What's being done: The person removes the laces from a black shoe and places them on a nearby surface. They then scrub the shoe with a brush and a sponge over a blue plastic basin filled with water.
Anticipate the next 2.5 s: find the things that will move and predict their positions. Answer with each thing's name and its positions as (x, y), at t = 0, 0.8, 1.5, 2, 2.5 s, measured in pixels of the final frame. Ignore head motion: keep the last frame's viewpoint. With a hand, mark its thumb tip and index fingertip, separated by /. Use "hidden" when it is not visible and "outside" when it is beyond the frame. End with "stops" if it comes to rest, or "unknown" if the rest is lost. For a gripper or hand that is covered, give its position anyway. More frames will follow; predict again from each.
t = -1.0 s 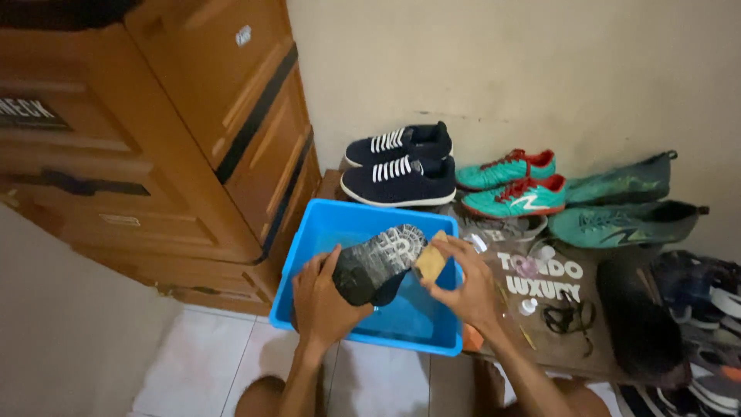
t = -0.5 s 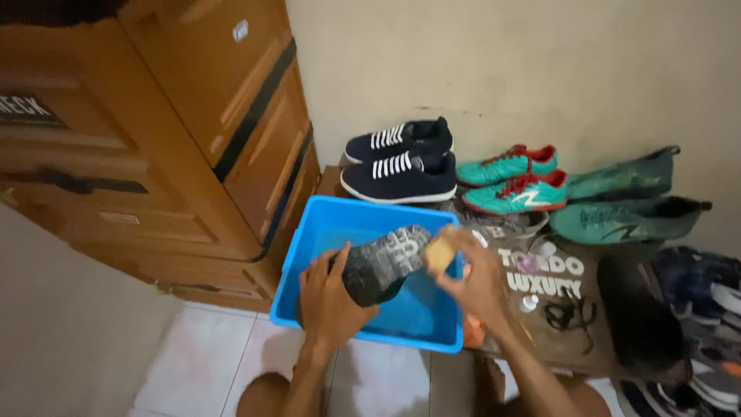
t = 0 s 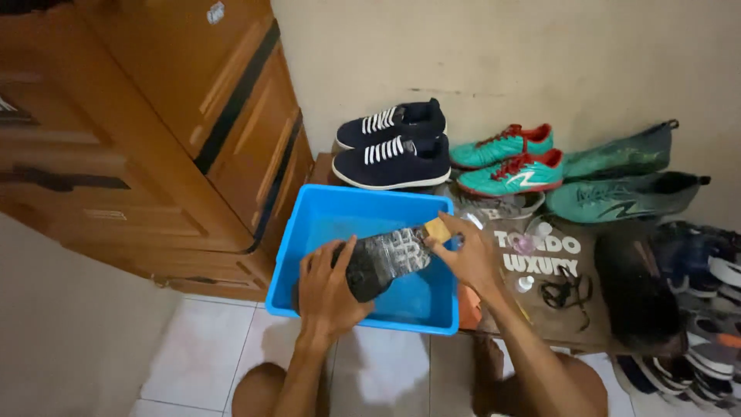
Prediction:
small wooden scrub brush: (437, 231) (432, 234) (421, 244) (407, 262) (412, 244)
left hand: (368, 297)/(355, 239) (374, 300)/(370, 243) (371, 301)/(385, 244) (371, 267)/(388, 229) (376, 282)/(384, 231)
right hand: (430, 243)/(443, 216) (430, 251)/(433, 215) (421, 276)/(409, 233) (411, 296)/(395, 257) (409, 277)/(399, 236)

